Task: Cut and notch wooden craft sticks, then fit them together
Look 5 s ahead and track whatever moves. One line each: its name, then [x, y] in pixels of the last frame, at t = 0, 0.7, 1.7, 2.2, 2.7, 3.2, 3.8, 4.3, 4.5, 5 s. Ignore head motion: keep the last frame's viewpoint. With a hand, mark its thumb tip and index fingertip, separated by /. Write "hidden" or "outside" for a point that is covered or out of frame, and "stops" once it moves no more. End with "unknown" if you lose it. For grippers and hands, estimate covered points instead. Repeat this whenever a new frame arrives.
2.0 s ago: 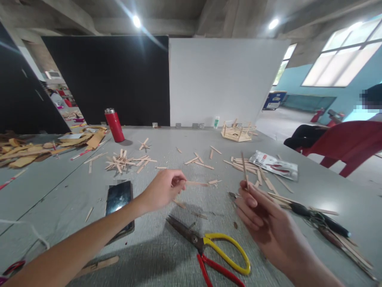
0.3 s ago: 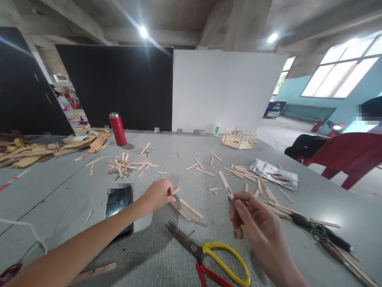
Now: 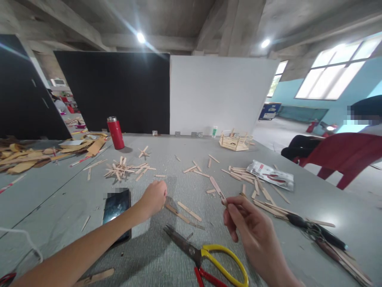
notched wooden craft stick: [218, 191] [215, 193] [208, 206] [207, 207] [212, 216] [213, 213] [214, 215] [212, 219] [211, 217] [207, 209]
notched wooden craft stick: hidden [166, 193] [209, 211] [207, 212] [212, 222] [205, 222] [218, 216] [216, 215] [211, 212] [209, 209]
left hand: [169, 197]/[167, 189] [171, 196]/[170, 188] [208, 214]/[214, 224] [208, 214]/[209, 218] [217, 223]/[217, 217] [214, 207]/[223, 220] [217, 230]/[224, 221] [216, 232]/[219, 225] [214, 225]/[214, 218] [211, 217]/[214, 210]
right hand: [227, 203]/[224, 208] [225, 204]/[221, 209] [220, 214]/[213, 225] [217, 220]/[211, 204] [214, 235]/[217, 214] [219, 238]/[219, 213] [220, 235]/[215, 227] [222, 232]/[216, 229] [223, 231]/[216, 222] [228, 228]/[219, 212]

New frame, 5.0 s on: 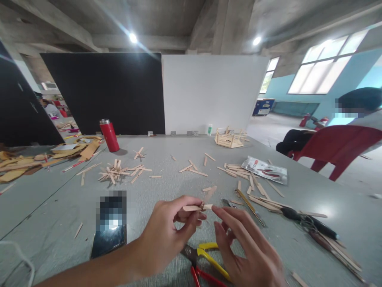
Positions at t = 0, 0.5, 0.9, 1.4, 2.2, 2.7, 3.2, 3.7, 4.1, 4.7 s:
notched wooden craft stick: [200, 208] [209, 228] [205, 218] [192, 192] [207, 227] [216, 243] [212, 230] [209, 226] [211, 229] [209, 229]
notched wooden craft stick: [202, 207] [214, 211] [210, 204] [195, 174] [214, 211] [223, 227] [221, 214] [222, 215] [223, 220] [222, 220]
notched wooden craft stick: hidden hidden hidden [180, 220] [226, 192] [225, 210] [222, 194] [233, 201] [238, 204] [232, 208]
left hand: [204, 215]/[207, 209] [215, 231]/[213, 224] [210, 222]/[207, 212] [195, 198]/[192, 183] [207, 236]/[210, 215] [212, 250]/[214, 227] [210, 234]/[210, 215] [210, 236]/[212, 219] [213, 240]/[215, 223] [215, 231]/[212, 226]
right hand: [221, 226]/[212, 210] [218, 230]/[211, 223] [221, 224]/[216, 212] [191, 213]/[193, 216] [230, 190]/[227, 198] [232, 206]/[231, 218] [239, 206]/[234, 201] [239, 208]/[236, 202] [242, 211]/[242, 209] [244, 221]/[241, 221]

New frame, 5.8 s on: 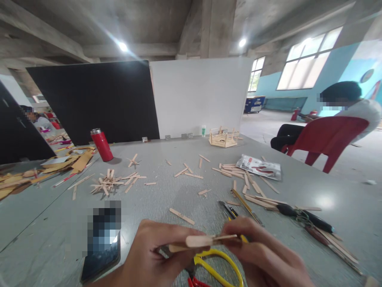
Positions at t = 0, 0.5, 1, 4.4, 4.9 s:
notched wooden craft stick: [185, 247] [191, 239] [199, 231] [187, 235] [192, 229]
notched wooden craft stick: [202, 241] [194, 235] [209, 224] [197, 230] [197, 220]
notched wooden craft stick: [226, 238] [215, 227] [210, 216] hidden [214, 208]
left hand: [203, 246]/[210, 244] [206, 248]/[206, 239] [204, 234]/[203, 233] [204, 237]/[204, 241] [203, 228]/[198, 228]
right hand: [242, 248]/[226, 253] [226, 248]/[215, 251] [235, 225]/[232, 227] unknown

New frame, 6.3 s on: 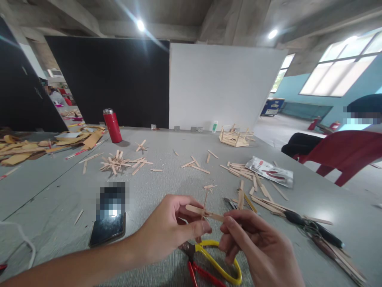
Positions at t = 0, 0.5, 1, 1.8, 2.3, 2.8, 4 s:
notched wooden craft stick: [205, 213] [205, 213] [203, 214] [201, 218] [206, 212] [203, 211] [210, 232]
notched wooden craft stick: [204, 207] [205, 206] [207, 206] [210, 212] [207, 208] [207, 205] [211, 238]
notched wooden craft stick: [241, 197] [241, 197] [241, 197] [241, 197] [241, 197] [241, 197] [217, 202]
left hand: [217, 225]/[209, 221] [215, 225]/[207, 216] [216, 228]/[208, 222] [219, 231]/[211, 223] [216, 224]/[211, 209] [214, 213]/[212, 221] [221, 236]/[205, 227]
right hand: [223, 215]/[224, 222] [221, 214]/[224, 223] [219, 215]/[223, 226] [218, 219]/[218, 229] [224, 214]/[224, 225] [218, 222]/[219, 232] [230, 217]/[224, 215]

